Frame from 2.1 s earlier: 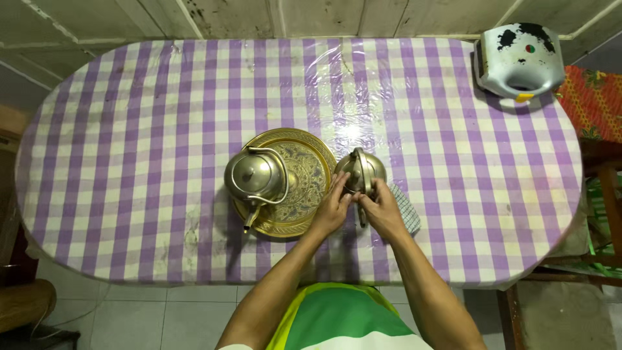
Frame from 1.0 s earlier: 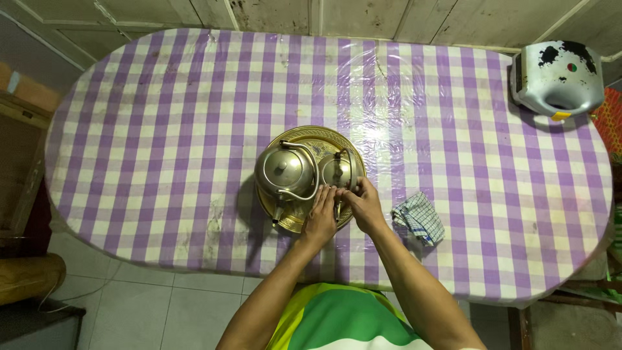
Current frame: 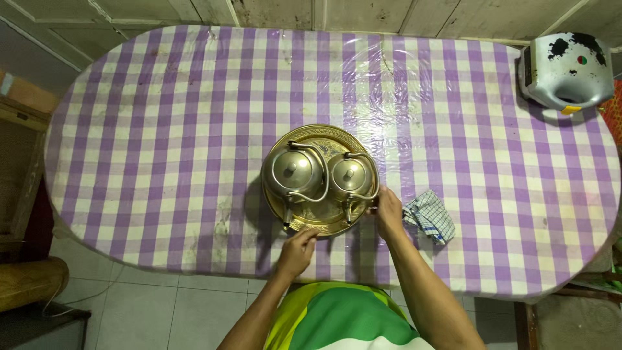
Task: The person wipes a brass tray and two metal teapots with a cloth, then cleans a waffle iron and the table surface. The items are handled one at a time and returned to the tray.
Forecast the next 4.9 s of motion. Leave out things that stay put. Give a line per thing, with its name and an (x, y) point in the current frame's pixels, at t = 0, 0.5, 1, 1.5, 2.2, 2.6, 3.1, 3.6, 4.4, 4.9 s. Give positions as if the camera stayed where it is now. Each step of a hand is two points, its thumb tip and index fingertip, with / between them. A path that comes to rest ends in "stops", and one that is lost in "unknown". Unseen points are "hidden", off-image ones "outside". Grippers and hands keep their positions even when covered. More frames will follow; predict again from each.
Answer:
small metal teapot: (352, 176) (352, 176) (357, 176) (384, 154) (424, 131) (415, 121) (385, 98) (374, 75) (370, 65) (370, 58)
large metal teapot: (294, 172) (294, 172) (300, 170) (333, 146) (378, 121) (366, 110) (334, 88) (321, 63) (317, 54) (317, 48)
round brass tray: (320, 180) (320, 180) (324, 179) (354, 158) (394, 136) (381, 125) (352, 105) (342, 83) (338, 74) (337, 71)
left hand: (314, 240)/(317, 232) (270, 210)/(258, 202) (272, 211)/(276, 199) (294, 191)/(292, 185) (335, 169)/(335, 165) (327, 157)/(328, 150) (306, 142)/(306, 138) (300, 117)/(299, 111) (295, 107)/(294, 102) (299, 116)/(297, 107)
right hand: (383, 188)/(370, 195) (369, 206)/(373, 205) (368, 209)/(371, 208) (388, 192)/(392, 196) (429, 171)/(432, 172) (422, 164)/(425, 162) (396, 137)/(395, 133) (384, 117)/(383, 113) (377, 108)/(377, 102) (386, 116)/(392, 109)

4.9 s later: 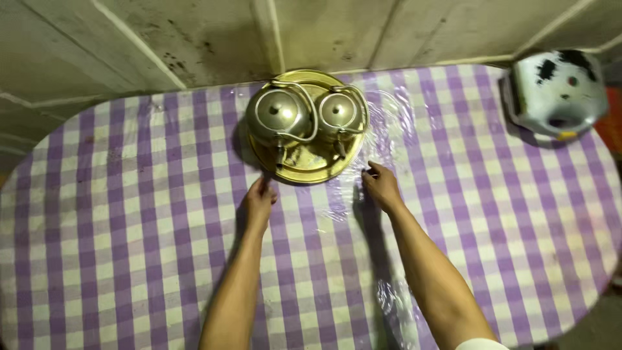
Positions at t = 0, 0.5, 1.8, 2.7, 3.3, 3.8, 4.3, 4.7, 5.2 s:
blue and white checked cloth: (443, 288) (443, 288) outside (595, 301) (615, 294) outside outside outside outside
left hand: (271, 187)/(267, 175) (337, 255)/(338, 245) (516, 321)/(498, 289) (558, 313)/(563, 269) (526, 309)/(539, 282) (538, 310)/(545, 277) (565, 294)/(549, 273) (572, 280)/(571, 251) (533, 270)/(532, 249)
right hand: (365, 175)/(370, 163) (457, 264)/(465, 251) outside/(517, 329) outside/(621, 263) (562, 310)/(562, 282) (579, 255)/(583, 231) (591, 189)/(593, 169) (613, 215)/(604, 182) (614, 233)/(589, 205)

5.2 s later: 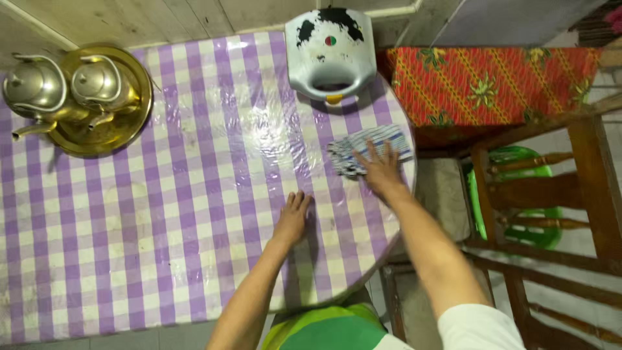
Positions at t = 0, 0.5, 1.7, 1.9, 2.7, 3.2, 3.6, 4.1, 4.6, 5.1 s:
blue and white checked cloth: (369, 151) (340, 250) (356, 136) (400, 104) (368, 29) (368, 72) (316, 64) (307, 29) (328, 74) (387, 88)
left hand: (305, 215)/(309, 196) (301, 224)/(307, 203) (317, 150)/(312, 140) (331, 129)/(324, 122) (337, 99)/(330, 101) (337, 96)/(329, 95) (328, 96)/(328, 92) (332, 92)/(324, 87) (308, 122)/(302, 118) (337, 104)/(340, 89)
right hand: (373, 175)/(352, 150) (347, 273)/(325, 253) (372, 152)/(353, 136) (403, 115)/(404, 121) (380, 44)/(384, 33) (368, 99)/(359, 71) (314, 81)/(293, 70) (284, 51)/(282, 45) (328, 106)/(323, 99) (385, 112)/(379, 90)

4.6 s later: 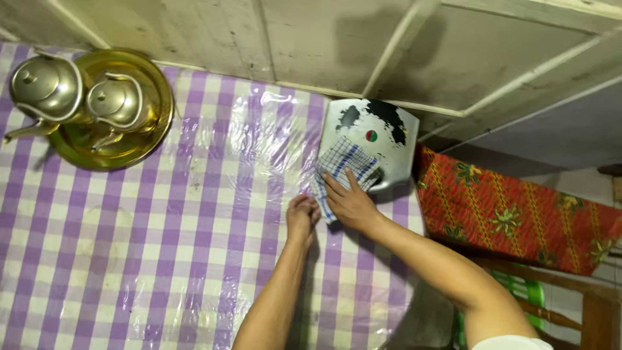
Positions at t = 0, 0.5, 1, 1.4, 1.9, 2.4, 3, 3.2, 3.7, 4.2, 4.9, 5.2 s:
blue and white checked cloth: (345, 173) (402, 205) (404, 216) (406, 222) (407, 218) (413, 227) (421, 221) (406, 201) (388, 206) (377, 204) (354, 187) (397, 186)
worn silver waffle iron: (369, 146) (369, 146) (369, 146) (369, 146) (369, 156) (372, 154) (378, 161) (378, 158) (378, 143) (374, 138) (371, 130) (371, 130)
left hand: (310, 203)/(306, 196) (345, 205)/(353, 192) (359, 204)/(358, 198) (354, 204)/(352, 201) (363, 208)/(369, 196) (371, 201)/(372, 193) (396, 152)/(399, 135) (402, 134)/(404, 118) (408, 85)/(415, 70) (370, 94)/(398, 60) (297, 181)/(298, 171) (318, 186)/(306, 169)
right hand: (335, 206)/(332, 196) (392, 227)/(393, 205) (404, 236)/(409, 214) (413, 240)/(418, 221) (415, 235)/(420, 218) (420, 239)/(423, 226) (426, 229)/(428, 216) (401, 228)/(408, 201) (376, 230)/(374, 208) (360, 225)/(361, 201) (340, 211)/(327, 189) (410, 208)/(396, 179)

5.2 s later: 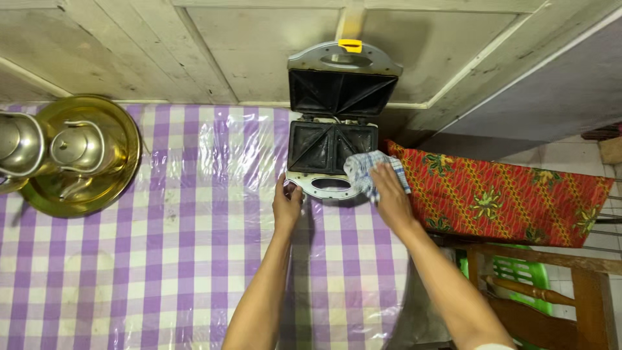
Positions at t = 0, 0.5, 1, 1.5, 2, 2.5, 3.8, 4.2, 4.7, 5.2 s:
blue and white checked cloth: (374, 173) (369, 146) (339, 210) (379, 178) (344, 215) (381, 217) (389, 218) (392, 213) (390, 169) (365, 114)
worn silver waffle iron: (337, 122) (337, 122) (337, 122) (337, 122) (337, 122) (348, 128) (337, 145) (340, 144) (334, 142) (334, 142)
left hand: (299, 188)/(285, 173) (298, 190)/(281, 178) (299, 190)/(287, 178) (301, 192)/(284, 180) (293, 169)/(284, 154) (332, 75)/(347, 40) (326, 196)/(332, 184) (340, 198)/(339, 183) (339, 191)/(335, 185) (334, 190)/(335, 180)
right hand: (391, 193)/(371, 166) (384, 165)/(384, 145) (332, 228)/(316, 205) (382, 201)/(383, 189) (339, 236)/(328, 213) (385, 226)/(380, 215) (389, 221)/(389, 209) (391, 218)/(391, 205) (387, 194)/(386, 188) (369, 135)/(373, 113)

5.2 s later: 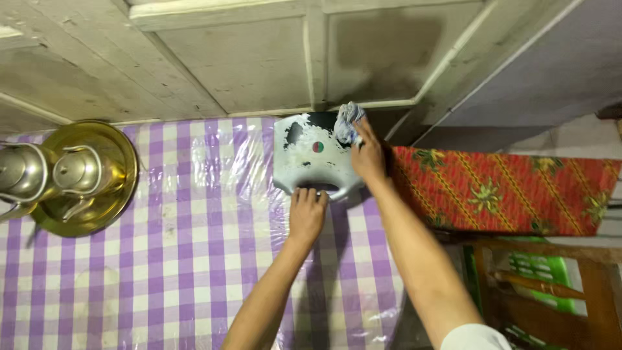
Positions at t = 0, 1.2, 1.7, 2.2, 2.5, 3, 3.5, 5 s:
blue and white checked cloth: (349, 123) (286, 121) (340, 193) (348, 205) (303, 209) (348, 210) (380, 134) (310, 172)
left hand: (321, 203)/(322, 192) (307, 208)/(308, 191) (291, 179)/(287, 159) (291, 183)/(295, 162) (290, 183)/(297, 161) (293, 184)/(295, 162) (295, 190)/(295, 163) (318, 230)/(319, 208)
right hand: (354, 145)/(356, 122) (282, 155)/(263, 146) (340, 219)/(318, 205) (353, 205)/(350, 198) (312, 202)/(302, 195) (370, 202)/(357, 191) (380, 127)/(381, 138) (308, 198)/(283, 182)

